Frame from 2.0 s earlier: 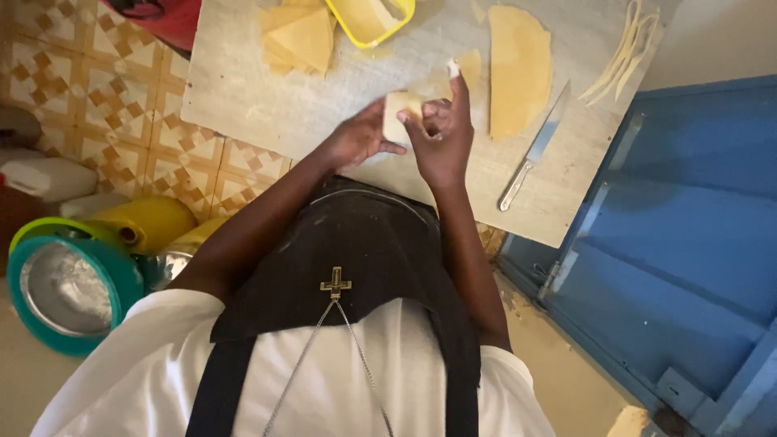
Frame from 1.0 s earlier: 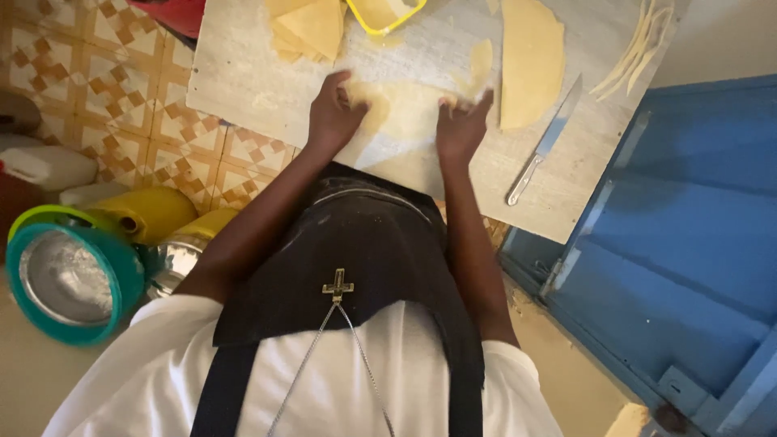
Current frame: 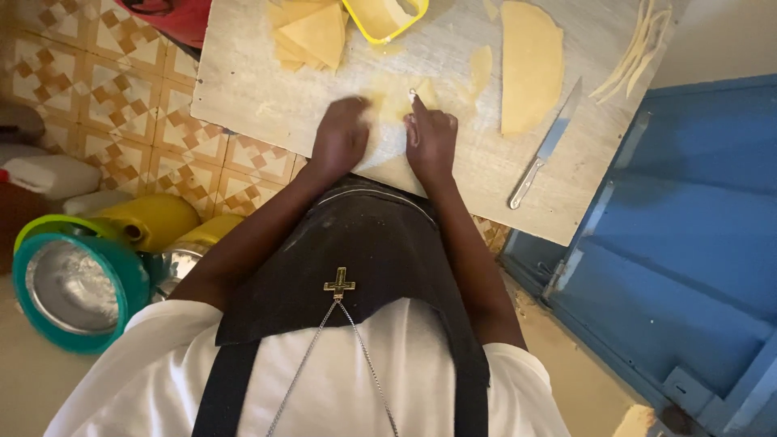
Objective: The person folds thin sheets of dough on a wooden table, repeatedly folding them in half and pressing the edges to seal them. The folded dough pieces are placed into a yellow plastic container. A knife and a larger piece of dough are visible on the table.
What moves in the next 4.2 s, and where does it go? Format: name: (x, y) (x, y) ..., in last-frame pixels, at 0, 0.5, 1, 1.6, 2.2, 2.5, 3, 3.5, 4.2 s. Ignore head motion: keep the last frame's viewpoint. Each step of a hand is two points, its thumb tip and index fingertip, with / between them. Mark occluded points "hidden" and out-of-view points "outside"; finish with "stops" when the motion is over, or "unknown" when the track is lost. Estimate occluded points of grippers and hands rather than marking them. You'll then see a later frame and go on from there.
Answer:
left hand: (367, 124)/(368, 103) (393, 176)/(399, 131) (393, 173)/(399, 131) stops
right hand: (406, 118)/(414, 96) (408, 127)/(412, 108) (418, 118)/(431, 88) (398, 66)/(389, 24) (423, 53)/(410, 29) (443, 118)/(432, 101) (429, 150)/(427, 118) (430, 155)/(426, 127) (399, 69)/(376, 42)

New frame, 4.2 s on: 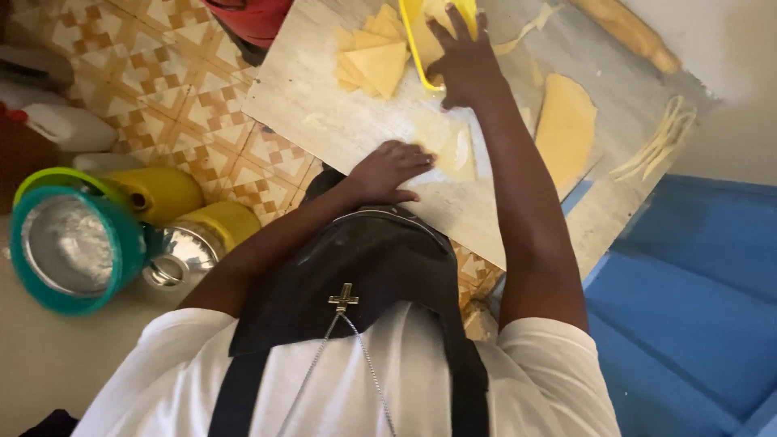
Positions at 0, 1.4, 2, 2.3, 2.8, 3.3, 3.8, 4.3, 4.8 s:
right hand: (444, 111)/(429, 82) (442, 169)/(458, 150) (459, 162)/(467, 147) (463, 173)/(467, 153) (456, 199)/(462, 170) (455, 169)/(463, 140) (455, 178)/(460, 149) (453, 179)/(456, 151) (462, 166)/(466, 132)

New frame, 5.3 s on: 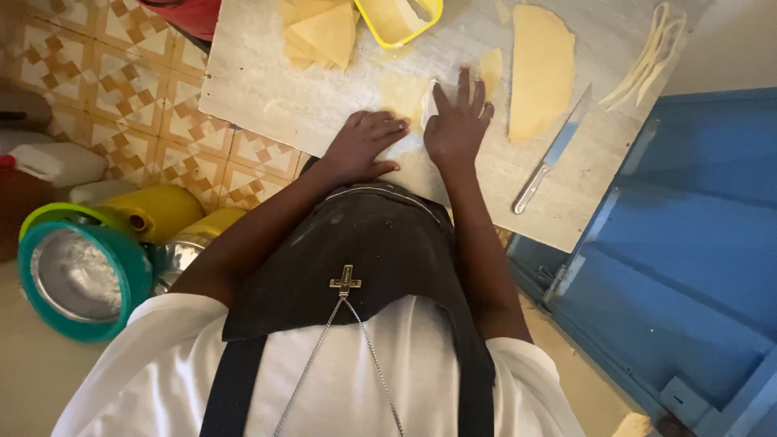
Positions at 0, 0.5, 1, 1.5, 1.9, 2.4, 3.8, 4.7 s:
thin dough sheet: (407, 97) (414, 100) (419, 105) (420, 104) (423, 106) (434, 106) (436, 116) (440, 117)
left hand: (400, 168)/(406, 132) (404, 146)/(407, 130) (408, 128)/(406, 125) (394, 94)/(386, 69) (392, 93)/(392, 90) (427, 111)/(430, 86) (426, 121)/(441, 100) (430, 123)/(444, 98)
right hand: (436, 123)/(435, 92) (433, 157)/(433, 125) (455, 141)/(462, 118) (453, 138)/(472, 119) (454, 138)/(475, 118) (456, 120)/(483, 105) (457, 123)/(477, 104) (443, 124)/(463, 100)

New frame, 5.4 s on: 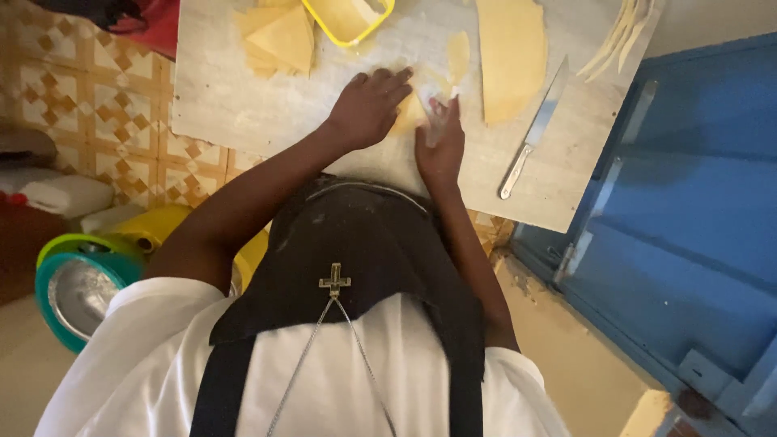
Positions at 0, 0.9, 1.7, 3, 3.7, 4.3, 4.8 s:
thin dough sheet: (409, 114) (360, 125) (340, 112) (289, 49) stops
thin dough sheet: (511, 56) (511, 56) (511, 56) (509, 43) (459, 45) (386, 123) (394, 83)
left hand: (393, 107)/(406, 88) (351, 130)/(358, 128) (305, 100)/(312, 100) (215, 83)/(223, 64) (337, 112)/(342, 72) (381, 146)/(385, 133) (363, 109)/(360, 91)
right hand: (417, 123)/(449, 95) (384, 135)/(396, 94) (351, 122)/(363, 69) (545, 46)/(581, 19) (474, 70)/(508, 1) (417, 112)/(451, 72) (479, 95)/(524, 67)

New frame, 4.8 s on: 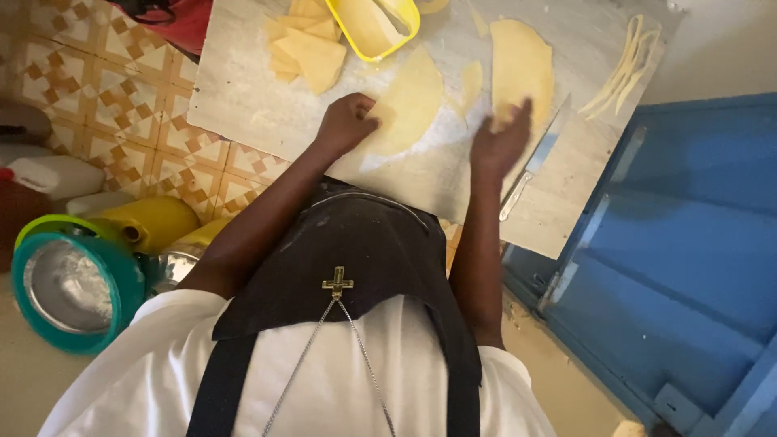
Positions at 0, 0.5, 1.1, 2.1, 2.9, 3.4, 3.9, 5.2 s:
thin dough sheet: (407, 103) (423, 109) (417, 115) (418, 121) (419, 122) (425, 120) (426, 122) (423, 99)
kitchen knife: (534, 160) (549, 155) (453, 101) (453, 103) (451, 156) (464, 130) (458, 149) (414, 181)
left hand: (375, 124)/(373, 108) (409, 140)/(401, 120) (397, 105)/(403, 91) (399, 83)/(421, 65) (396, 83)/(423, 63) (388, 100)/(409, 65) (435, 130)/(454, 101) (424, 159)/(451, 124)
right hand: (483, 122)/(527, 100) (515, 190)/(548, 172) (483, 144)/(475, 106) (477, 149)/(468, 115) (451, 209)/(462, 174) (483, 183)/(483, 151) (454, 198)/(464, 167) (392, 222)/(410, 212)

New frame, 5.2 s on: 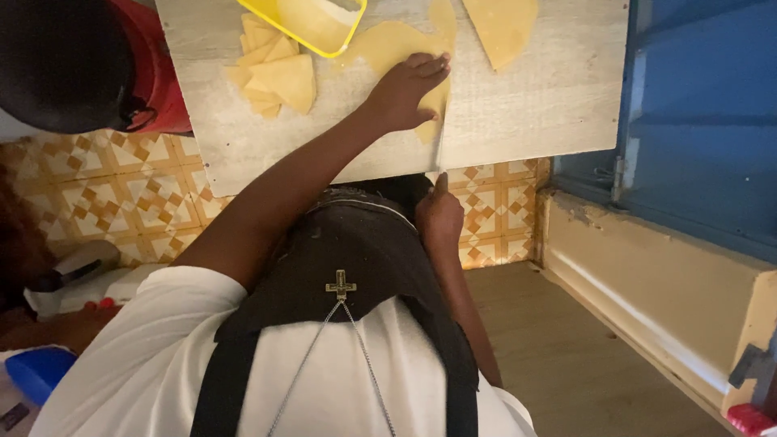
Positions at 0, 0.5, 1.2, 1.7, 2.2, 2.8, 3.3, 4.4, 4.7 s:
thin dough sheet: (407, 61) (405, 64) (410, 68) (405, 74) (403, 82) (400, 85) (392, 90) (398, 110) (390, 113)
kitchen knife: (439, 152) (453, 131) (575, 67) (543, 86) stops
thin dough trimming strip: hidden hidden (454, 45) (454, 45) (444, 44) outside outside outside outside
left hand: (434, 118)/(446, 69) (433, 121)/(441, 63) (440, 136)/(441, 92) (412, 139)/(414, 126) (410, 125)/(408, 94) (406, 126)/(405, 92) (391, 139)/(365, 132) (351, 124)/(337, 110) (347, 115)/(348, 114)
right hand: (432, 193)/(445, 175) (461, 171)/(468, 141) (540, 111)/(561, 75) (459, 82)/(455, 58) (449, 60)/(445, 36) outside outside (444, 82)/(461, 51) (429, 85)/(441, 56)

